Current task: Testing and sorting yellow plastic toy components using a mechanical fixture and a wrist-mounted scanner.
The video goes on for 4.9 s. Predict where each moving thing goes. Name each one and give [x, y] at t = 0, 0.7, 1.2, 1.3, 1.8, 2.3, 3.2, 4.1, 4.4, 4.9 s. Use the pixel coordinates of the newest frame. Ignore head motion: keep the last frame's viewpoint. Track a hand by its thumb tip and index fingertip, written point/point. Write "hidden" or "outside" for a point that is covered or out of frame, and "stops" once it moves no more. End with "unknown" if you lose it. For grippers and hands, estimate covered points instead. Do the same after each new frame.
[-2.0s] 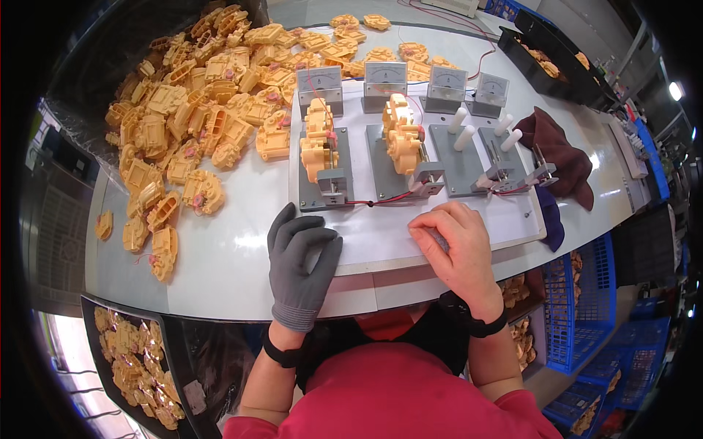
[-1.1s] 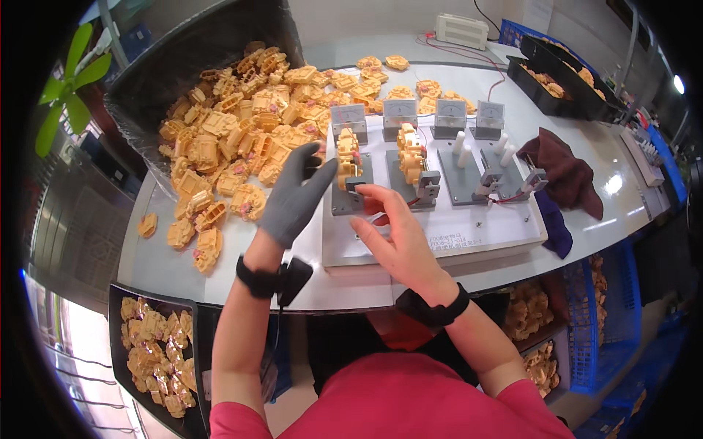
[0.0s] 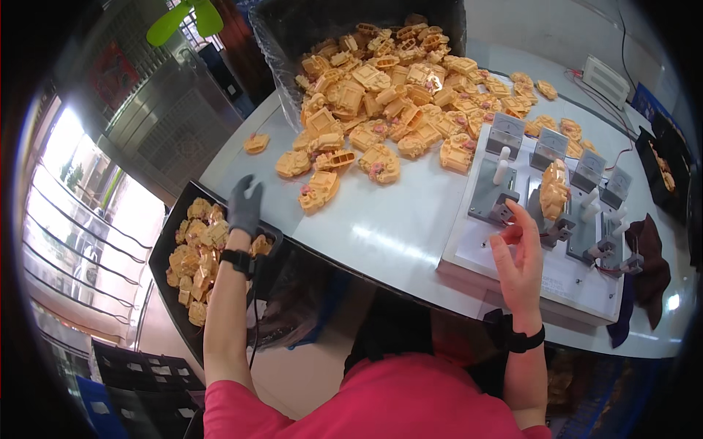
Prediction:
yellow plastic toy gearbox: [334, 161] [355, 190] [426, 191] [423, 191] [432, 177] [474, 143] [508, 165] stops
left hand: [260, 185]/[249, 175] [332, 180]/[366, 179] [406, 179]/[457, 187] [404, 180]/[454, 187] [409, 156]/[445, 171] [486, 143]/[465, 120] [448, 215]/[437, 180] [423, 228]/[427, 207] [438, 225]/[441, 202] [442, 222]/[442, 199]
right hand: [493, 240]/[508, 206] [493, 240]/[510, 206] [490, 239]/[508, 206] [490, 239]/[508, 205] [490, 239]/[498, 218] [485, 239]/[493, 218] [494, 235]/[502, 225] [467, 240]/[472, 237] [463, 233]/[466, 234] [456, 223]/[458, 226]

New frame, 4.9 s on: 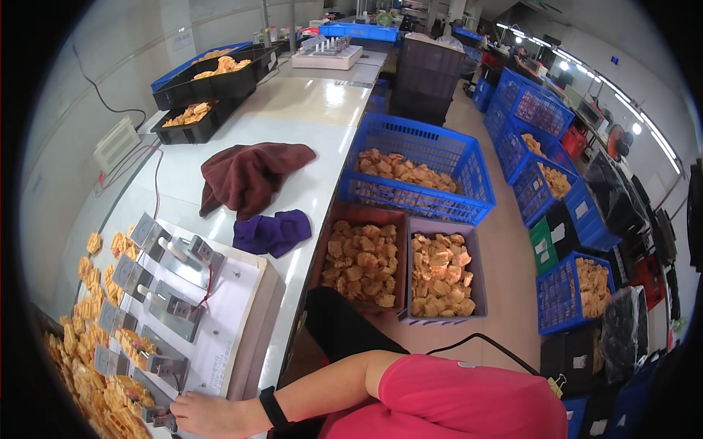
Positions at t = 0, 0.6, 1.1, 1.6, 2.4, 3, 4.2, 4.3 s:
right hand: [192, 428]/[194, 425] [192, 427]/[194, 424] [196, 431]/[196, 428] [194, 427]/[194, 424] [193, 428]/[194, 425] [194, 429]/[194, 425] [218, 377]/[210, 375] [217, 380]/[209, 378]

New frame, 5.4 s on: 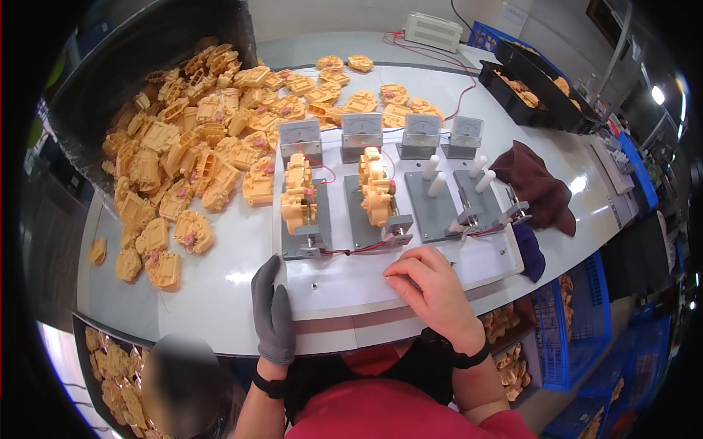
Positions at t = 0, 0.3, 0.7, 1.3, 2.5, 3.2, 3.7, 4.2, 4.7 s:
yellow plastic toy gearbox: [193, 232] [193, 232] [193, 232] [193, 232] [197, 233] [216, 275] [260, 311] [414, 221] [458, 202]
left hand: [279, 291]/[275, 262] [281, 291]/[274, 261] [285, 291]/[277, 260] [284, 289]/[277, 258] [210, 243]/[189, 213] [223, 295]/[209, 264] [233, 324]/[246, 266] [344, 201]/[370, 181] [378, 228]/[393, 169]
right hand: [394, 281]/[395, 274] [394, 280]/[396, 274] [398, 276]/[399, 269] [396, 275]/[398, 269] [392, 277]/[394, 271] [390, 276]/[392, 269] [412, 272]/[416, 255] [459, 230]/[471, 206] [450, 241]/[464, 214]

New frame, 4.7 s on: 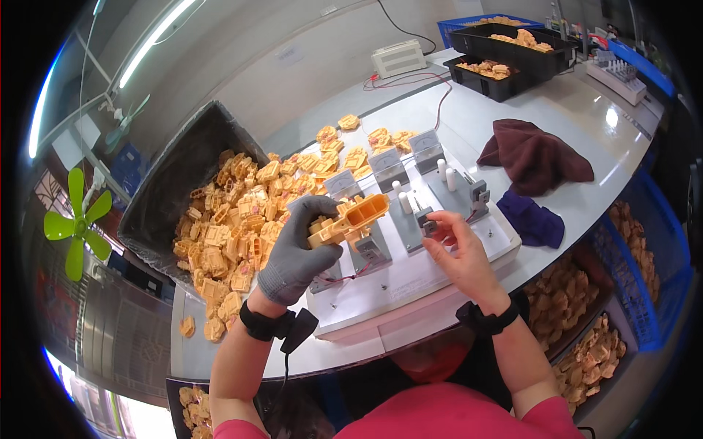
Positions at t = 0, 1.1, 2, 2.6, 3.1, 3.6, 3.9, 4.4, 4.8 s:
yellow plastic toy gearbox: [351, 219] [389, 180] [400, 199] stops
left hand: [337, 252]/[336, 212] [370, 188]/[389, 174] [330, 337]/[331, 314] [303, 316]/[303, 305] stops
right hand: [425, 245]/[432, 217] [425, 250]/[432, 233] [415, 255]/[422, 250] [423, 264]/[432, 258] unknown

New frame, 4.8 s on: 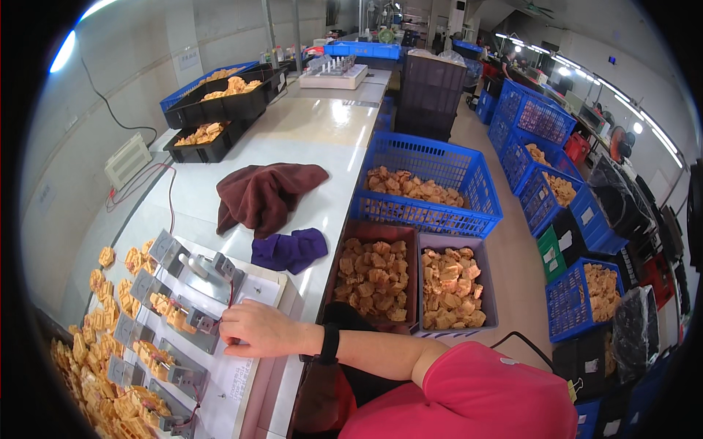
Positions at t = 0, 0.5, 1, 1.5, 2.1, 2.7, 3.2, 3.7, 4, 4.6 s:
right hand: [232, 351]/[237, 341] [232, 352]/[237, 341] [232, 352]/[235, 340] [231, 356]/[235, 345] [249, 335]/[244, 332] [253, 337]/[244, 335] [248, 334]/[245, 330] [242, 365]/[232, 362] [236, 386]/[227, 383] [236, 388]/[230, 385]

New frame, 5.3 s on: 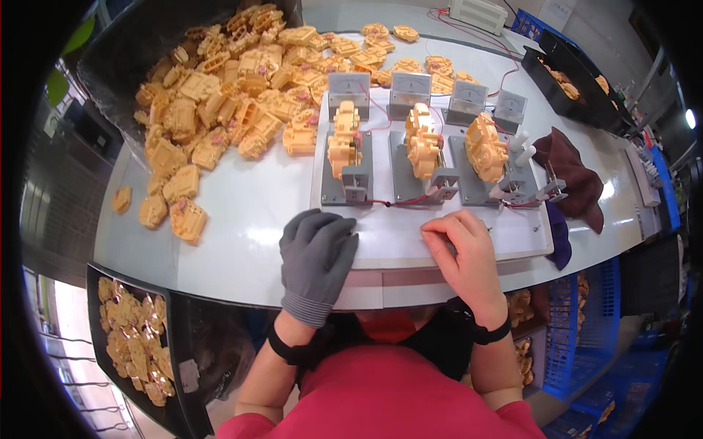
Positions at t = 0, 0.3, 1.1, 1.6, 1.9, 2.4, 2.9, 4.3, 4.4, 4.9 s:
yellow plastic toy gearbox: [344, 138] [344, 138] [344, 138] [344, 138] [344, 138] [344, 138] [344, 138] [342, 116] [350, 107] [99, 244]
right hand: [429, 237]/[432, 230] [425, 242]/[428, 235] [422, 242]/[428, 237] [420, 241]/[425, 234] [422, 242]/[427, 235] [418, 242]/[423, 234] [421, 243]/[426, 236] [342, 231]/[343, 201] [358, 226]/[358, 197] [344, 238]/[347, 197]

